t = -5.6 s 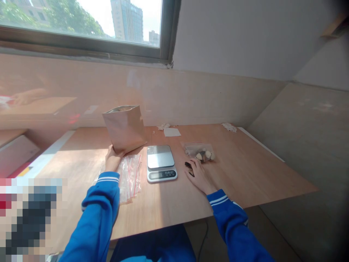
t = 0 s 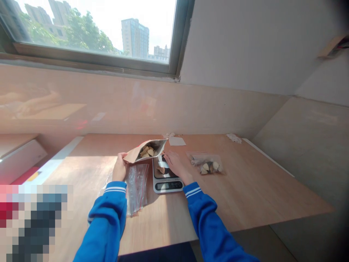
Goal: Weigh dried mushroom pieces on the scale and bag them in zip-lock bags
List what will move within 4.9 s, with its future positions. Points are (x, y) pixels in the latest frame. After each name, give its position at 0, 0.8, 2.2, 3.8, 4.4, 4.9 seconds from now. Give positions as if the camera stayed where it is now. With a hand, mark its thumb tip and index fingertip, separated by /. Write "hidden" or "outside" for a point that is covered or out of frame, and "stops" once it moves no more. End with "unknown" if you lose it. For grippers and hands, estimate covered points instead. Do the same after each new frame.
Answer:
brown paper pouch: (144, 151) (145, 158) (144, 147) (145, 159) (144, 156) (145, 154)
dried mushroom pieces: hidden hidden (161, 156) hidden (169, 167) (169, 167)
dried mushroom pieces: hidden hidden hidden hidden (168, 155) (174, 170)

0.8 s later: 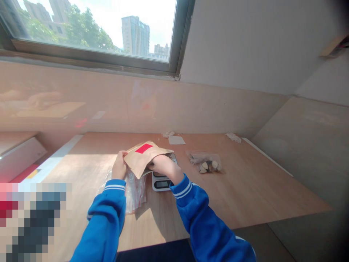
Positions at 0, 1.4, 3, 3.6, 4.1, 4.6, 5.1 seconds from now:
brown paper pouch: (145, 156) (143, 146) (144, 158) (144, 155) (145, 153) (145, 147) (145, 147)
dried mushroom pieces: hidden (161, 155) hidden (168, 166) (168, 166) hidden hidden
dried mushroom pieces: hidden hidden hidden (167, 154) (173, 169) (173, 167) (174, 163)

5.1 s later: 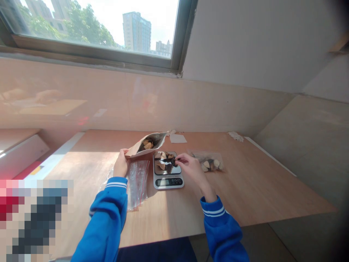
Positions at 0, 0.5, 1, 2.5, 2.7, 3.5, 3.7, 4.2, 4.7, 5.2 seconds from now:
brown paper pouch: (146, 145) (146, 145) (146, 144) (141, 139) (139, 137) (136, 135) stops
dried mushroom pieces: (176, 162) (176, 165) (177, 169) stops
left hand: (131, 155)/(129, 152) (131, 156)/(129, 152) (130, 157)/(129, 152) (131, 157)/(129, 151) (132, 157)/(129, 151) (131, 183)/(125, 187) (135, 186)/(133, 189) (141, 182)/(139, 187) (134, 186)/(128, 188) (140, 181)/(134, 185)
right hand: (177, 162)/(175, 160) (180, 164)/(181, 164) (181, 164)/(182, 163) (190, 160)/(185, 160) (193, 168)/(188, 167) (198, 175)/(194, 172) (190, 179)/(184, 176) (160, 203)/(150, 203) (152, 212)/(141, 215) (151, 213)/(140, 215)

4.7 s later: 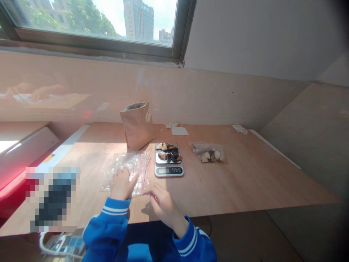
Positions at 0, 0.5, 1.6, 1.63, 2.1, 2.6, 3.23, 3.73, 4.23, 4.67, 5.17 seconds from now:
clear zip-lock bag: (134, 172) (133, 172) (147, 159) stops
tan dried mushroom piece: (162, 156) (162, 156) (162, 156) (162, 156) (162, 156) (162, 156) (163, 156) (163, 156) (152, 143) hidden hidden
dried mushroom pieces: (178, 159) (178, 159) (177, 158) (177, 158) (171, 150) (150, 162) (150, 166) hidden hidden hidden hidden
left hand: (137, 173)/(131, 175) (141, 169)/(137, 173) (138, 147)/(139, 155) (137, 147)/(139, 156) (137, 152)/(139, 164) stops
right hand: (152, 195)/(142, 197) (151, 197)/(141, 198) (178, 161)/(176, 156) (179, 161)/(176, 157) (170, 155)/(172, 147) (167, 160)/(165, 153) (163, 150)/(161, 145) (164, 158)/(161, 155) (156, 148)/(156, 140) (163, 143)/(159, 139) (161, 148)/(159, 144)

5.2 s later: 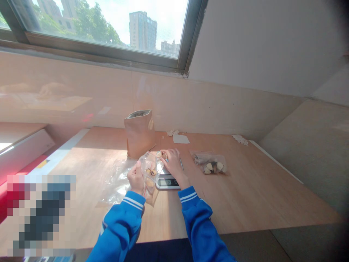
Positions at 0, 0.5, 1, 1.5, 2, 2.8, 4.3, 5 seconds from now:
clear zip-lock bag: (149, 170) (148, 170) (148, 170) hidden hidden (148, 169) (161, 186) (172, 186)
right hand: (163, 157)/(161, 153) (165, 156)/(164, 148) (169, 159)/(167, 154) (151, 155)/(151, 156) (149, 150)/(150, 148) (150, 186)/(158, 160) (181, 179)/(174, 181) (191, 179)/(188, 180)

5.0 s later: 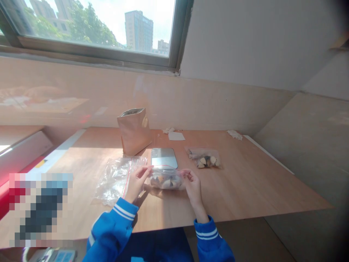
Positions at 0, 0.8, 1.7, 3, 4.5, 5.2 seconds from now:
clear zip-lock bag: (165, 179) (165, 184) (166, 184) (165, 184) stops
left hand: (152, 169)/(153, 168) (148, 170)/(148, 172) (149, 173)/(148, 173) (154, 175)/(153, 175) (160, 178)/(159, 179) (162, 180)/(161, 182)
right hand: (182, 172)/(181, 173) (185, 175)/(179, 175) (187, 176)/(184, 177) (181, 177)/(180, 177) (175, 179)/(175, 181) (172, 181)/(171, 182)

